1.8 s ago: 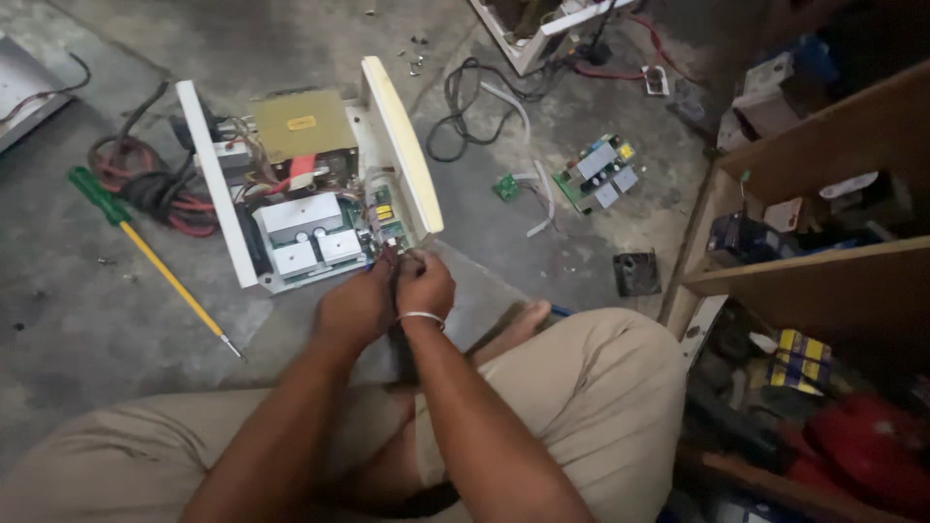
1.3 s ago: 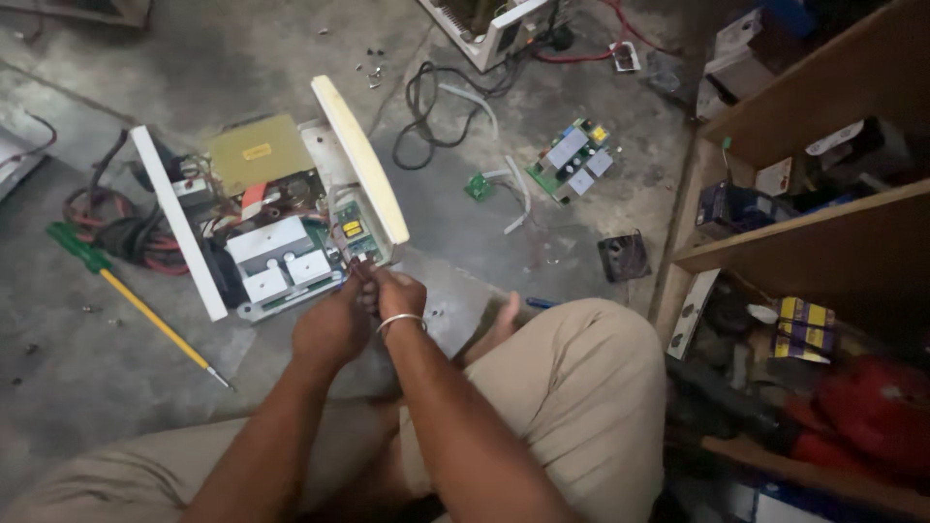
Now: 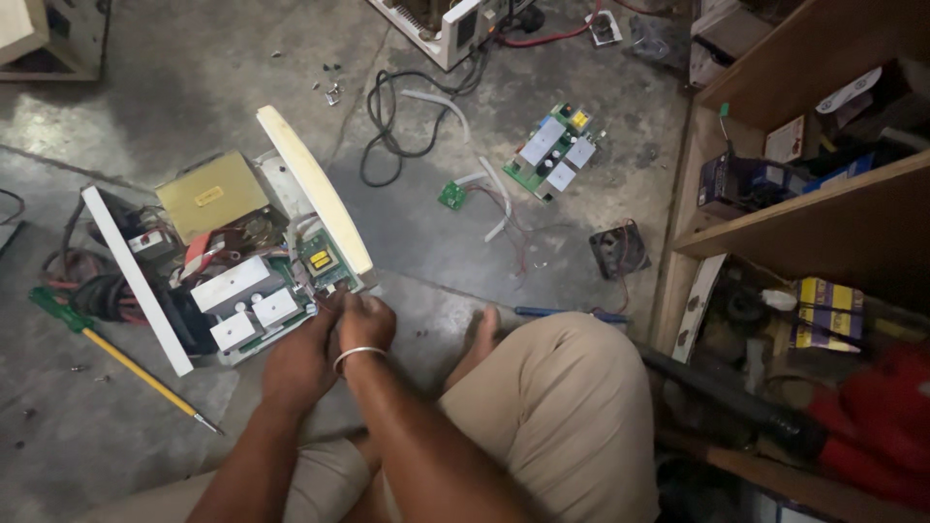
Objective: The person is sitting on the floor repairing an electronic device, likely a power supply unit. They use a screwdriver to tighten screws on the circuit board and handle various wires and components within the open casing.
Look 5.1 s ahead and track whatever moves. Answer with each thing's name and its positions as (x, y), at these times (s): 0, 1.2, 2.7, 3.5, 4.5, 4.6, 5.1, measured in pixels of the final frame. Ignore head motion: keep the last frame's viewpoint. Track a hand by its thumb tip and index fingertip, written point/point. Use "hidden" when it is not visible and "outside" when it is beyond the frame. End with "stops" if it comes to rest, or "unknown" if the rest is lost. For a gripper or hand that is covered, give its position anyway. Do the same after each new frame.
left hand: (341, 333)/(341, 288) (343, 337)/(336, 288) (342, 338)/(336, 294) (328, 348)/(332, 293) (273, 264)/(277, 246) (275, 265)/(277, 243) (275, 250)/(278, 245)
right hand: (352, 294)/(348, 303) (345, 297)/(338, 310) (347, 295)/(338, 299) (399, 264)/(409, 263) (344, 209)/(352, 180) stops

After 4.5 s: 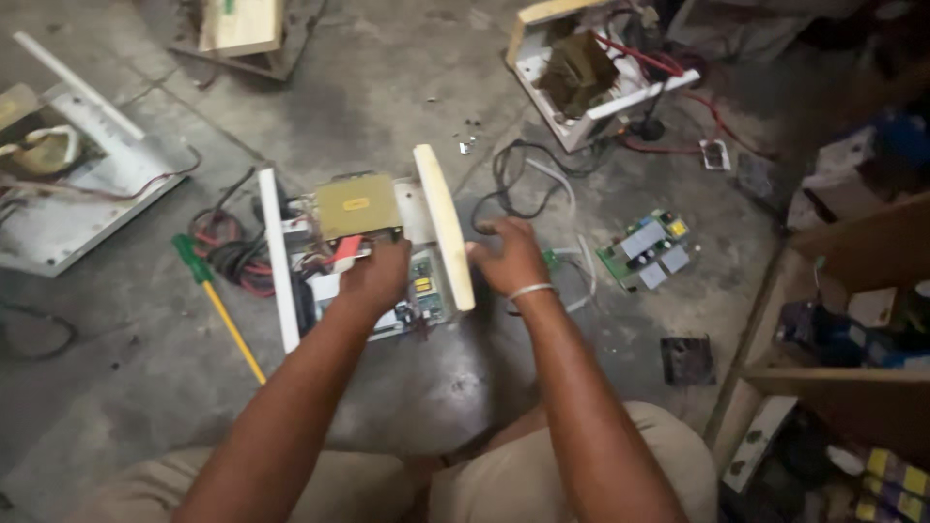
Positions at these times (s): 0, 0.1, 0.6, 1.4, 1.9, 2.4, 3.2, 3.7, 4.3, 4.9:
left hand: (393, 275)/(400, 260) (395, 276)/(401, 257) (405, 265)/(407, 261) (423, 255)/(423, 255) (422, 259)/(424, 259) (425, 256)/(427, 258) (409, 279)/(421, 253) (259, 296)/(254, 290) (319, 274)/(329, 262) (311, 276)/(320, 247)
right hand: (472, 248)/(485, 226) (469, 247)/(482, 225) (466, 250)/(479, 230) (465, 250)/(476, 233) (466, 251)/(478, 233) (466, 252)/(479, 234) (462, 249)/(473, 229) (421, 304)/(435, 293) (406, 290)/(410, 280) (383, 313)/(376, 263)

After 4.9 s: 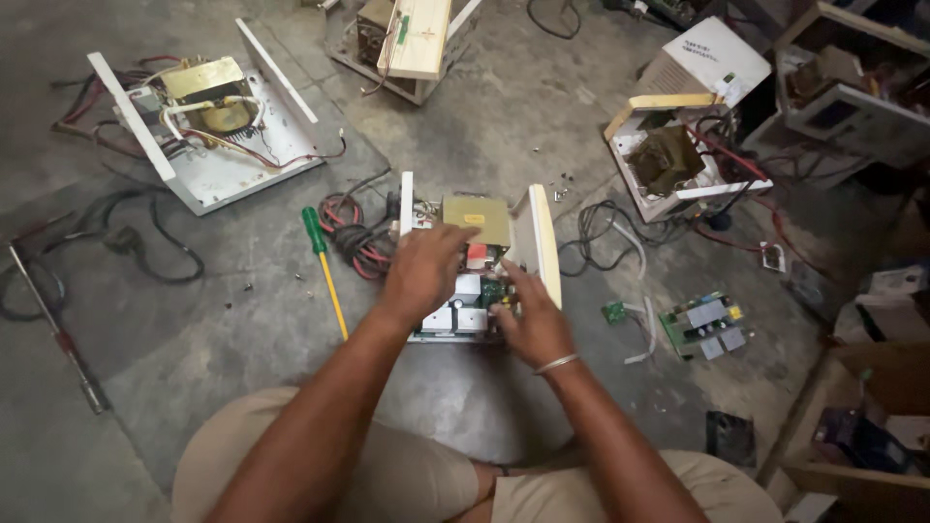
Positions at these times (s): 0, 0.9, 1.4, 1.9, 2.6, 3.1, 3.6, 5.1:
left hand: (457, 260)/(472, 238) (424, 277)/(420, 277) (314, 293)/(295, 287) (478, 307)/(471, 306) (494, 292)/(469, 271) (483, 289)/(476, 272) (480, 279)/(477, 271) (492, 282)/(487, 269)
right hand: (496, 309)/(503, 265) (494, 337)/(489, 318) (503, 303)/(502, 293) (495, 316)/(491, 299) (503, 317)/(501, 304) (494, 323)/(486, 308) (490, 314)/(496, 311) (509, 314)/(505, 310)

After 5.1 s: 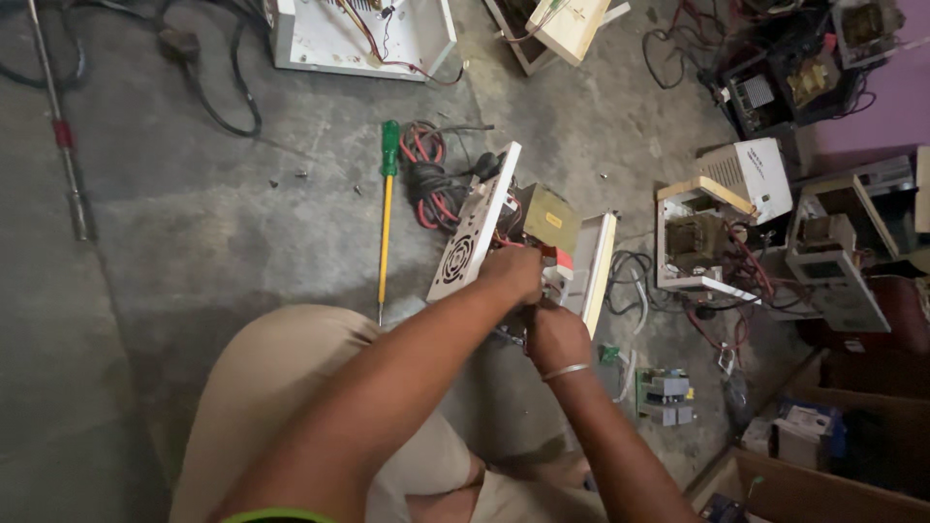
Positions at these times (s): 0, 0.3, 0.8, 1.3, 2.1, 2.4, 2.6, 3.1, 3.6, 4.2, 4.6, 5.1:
right hand: (535, 327)/(531, 321) (543, 327)/(539, 325) (536, 325)/(531, 319) (530, 321)/(532, 326) (534, 327)/(536, 326) (524, 326)/(525, 319) (521, 320)/(524, 313) (527, 323)/(523, 306) (515, 320)/(526, 311) stops

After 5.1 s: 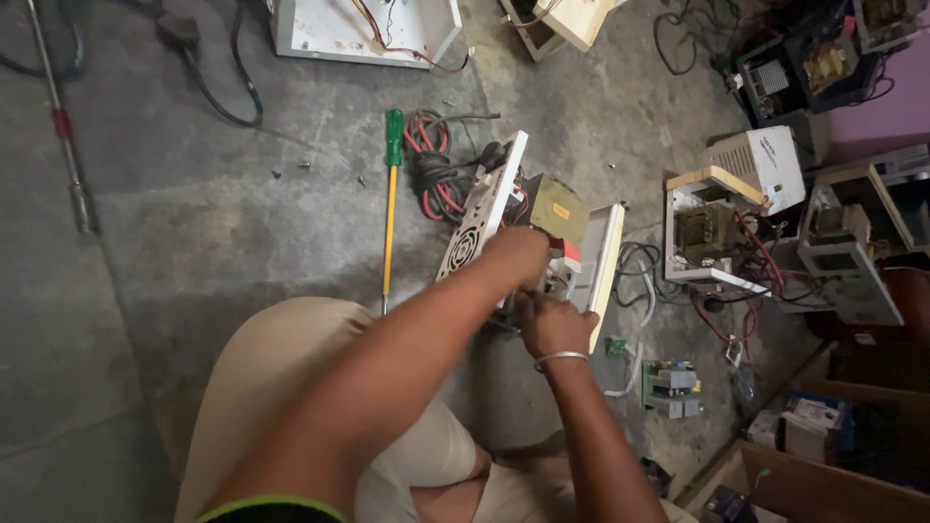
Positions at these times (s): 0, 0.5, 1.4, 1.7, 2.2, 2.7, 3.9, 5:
green-handled yellow screwdriver: (391, 211) (393, 208) (656, 292) (646, 302) (636, 304) (633, 310) (630, 297) (644, 317)
left hand: (528, 281)/(529, 262) (425, 141)/(408, 141) (622, 320)/(624, 305) (615, 315)/(617, 306) (604, 311)/(600, 304) (585, 312)/(592, 312) (606, 312)/(591, 300) (503, 253)/(514, 234)
right hand: (526, 308)/(532, 307) (521, 296)/(531, 302) (658, 293)/(671, 284) (659, 305)/(668, 295) (650, 308)/(661, 298) (642, 305)/(639, 282) (716, 302)/(753, 271) (765, 304)/(716, 294)

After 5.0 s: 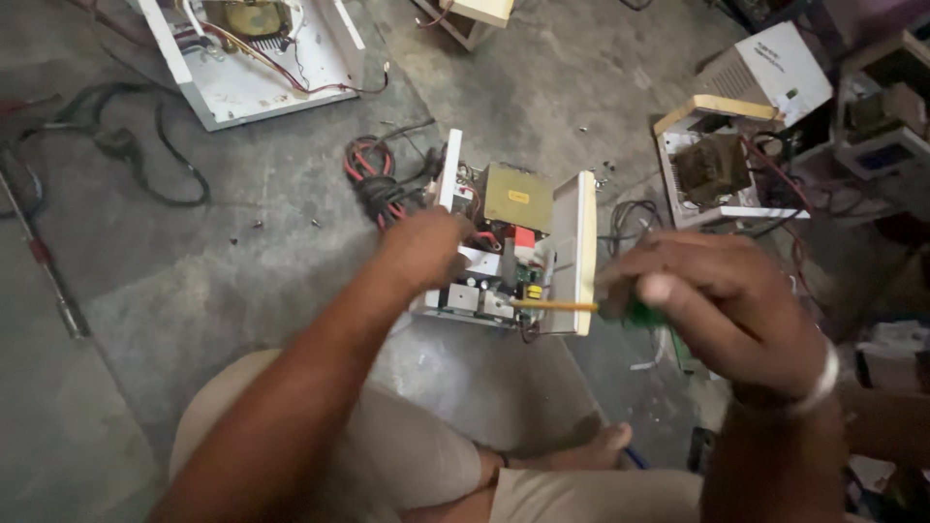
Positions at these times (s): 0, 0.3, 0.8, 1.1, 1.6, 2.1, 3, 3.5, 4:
green-handled yellow screwdriver: (581, 307) (599, 287) (596, 275) (642, 316) (528, 411) (491, 401) stops
small metal screw: (315, 224) (315, 224) (315, 224) (352, 234) (414, 251) (478, 269) hidden hidden hidden
left hand: (457, 264)/(466, 242) (469, 258)/(473, 227) (440, 229)/(442, 223) (382, 185)/(380, 175) (311, 194)/(311, 190) (470, 268)/(476, 260) (494, 234)/(489, 228) (495, 222)/(489, 227) (492, 219)/(486, 224)
right hand: (653, 281)/(611, 277) (762, 206)/(714, 191) (766, 197)/(735, 194) (833, 269)/(750, 280) (417, 364)/(419, 357) (495, 271)/(478, 277) (518, 256)/(530, 260) (509, 264)/(508, 246) (504, 261)/(501, 250)

